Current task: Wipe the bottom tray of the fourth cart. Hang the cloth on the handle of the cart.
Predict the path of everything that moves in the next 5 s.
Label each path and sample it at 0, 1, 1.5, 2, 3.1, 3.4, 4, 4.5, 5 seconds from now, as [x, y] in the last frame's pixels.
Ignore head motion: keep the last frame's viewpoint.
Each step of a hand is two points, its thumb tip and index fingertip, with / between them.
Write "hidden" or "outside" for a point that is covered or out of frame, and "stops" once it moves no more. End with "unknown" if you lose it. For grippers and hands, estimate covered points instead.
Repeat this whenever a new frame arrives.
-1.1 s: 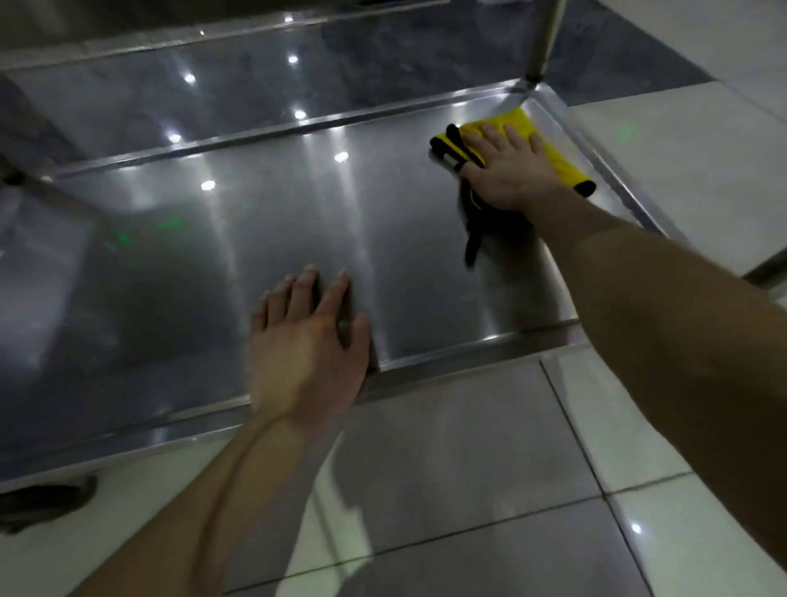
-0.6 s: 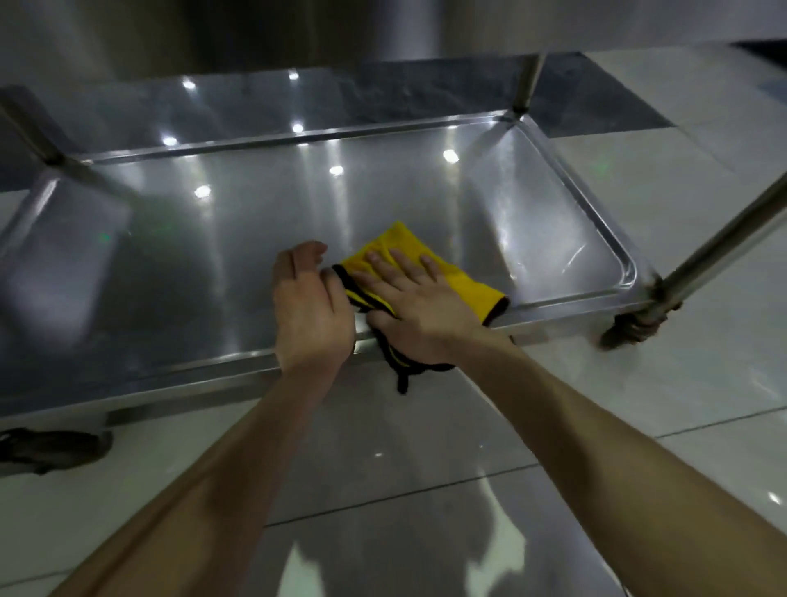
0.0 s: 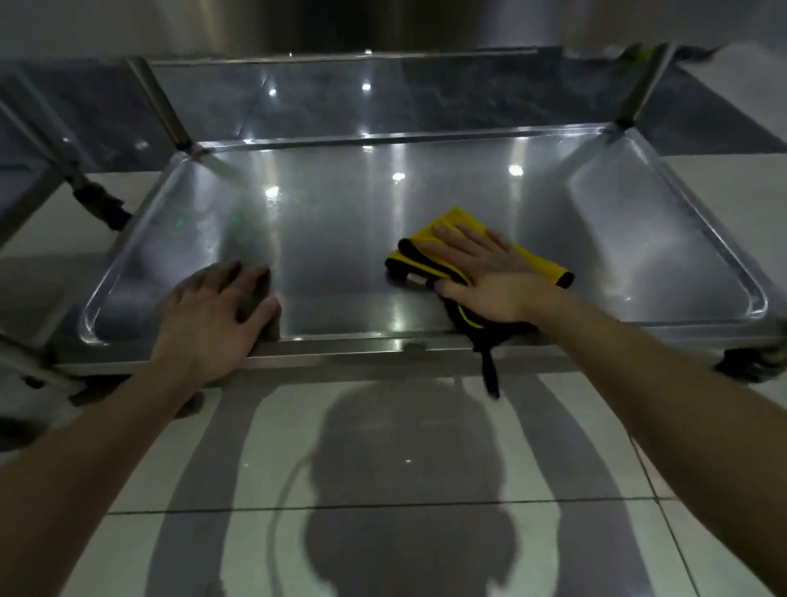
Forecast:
yellow cloth with black trim: [477, 268] [357, 296] [333, 301] [212, 244] [223, 334] [359, 337] [107, 364] outside outside
left hand: [272, 296]/[259, 270] [211, 294]/[197, 277] outside outside/[15, 343] [30, 295]/[17, 315] [135, 378]/[120, 399] [47, 401]/[80, 352] unknown
right hand: [436, 283]/[423, 242] [320, 324]/[298, 279] [292, 324]/[271, 279] [180, 264]/[160, 229] [215, 386]/[164, 341] [365, 367]/[314, 316] [164, 350]/[168, 347] outside outside

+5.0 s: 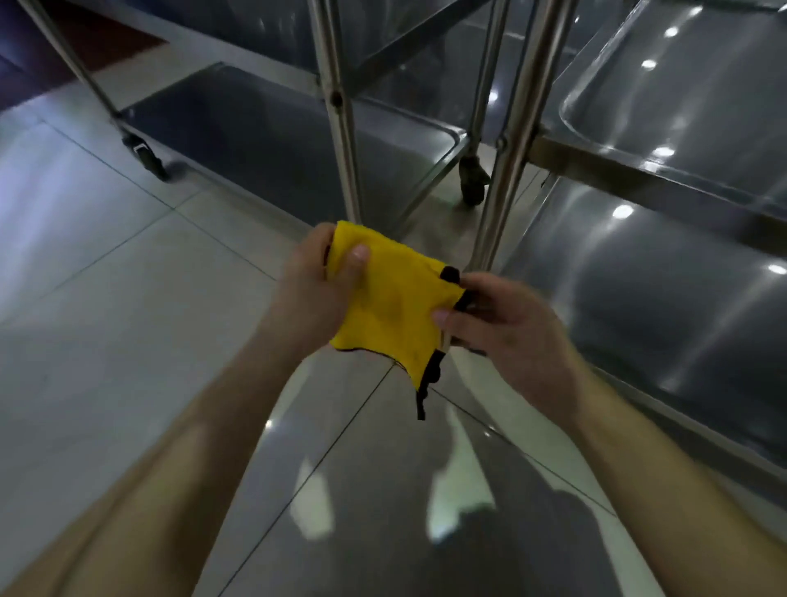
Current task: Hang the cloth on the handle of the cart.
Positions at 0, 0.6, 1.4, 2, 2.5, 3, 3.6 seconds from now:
yellow cloth with black trim: [393, 299] [363, 371] hidden hidden hidden outside outside
left hand: [364, 251]/[354, 245] [367, 448]/[366, 395] unknown
right hand: [438, 314]/[435, 294] [411, 382]/[399, 413] unknown

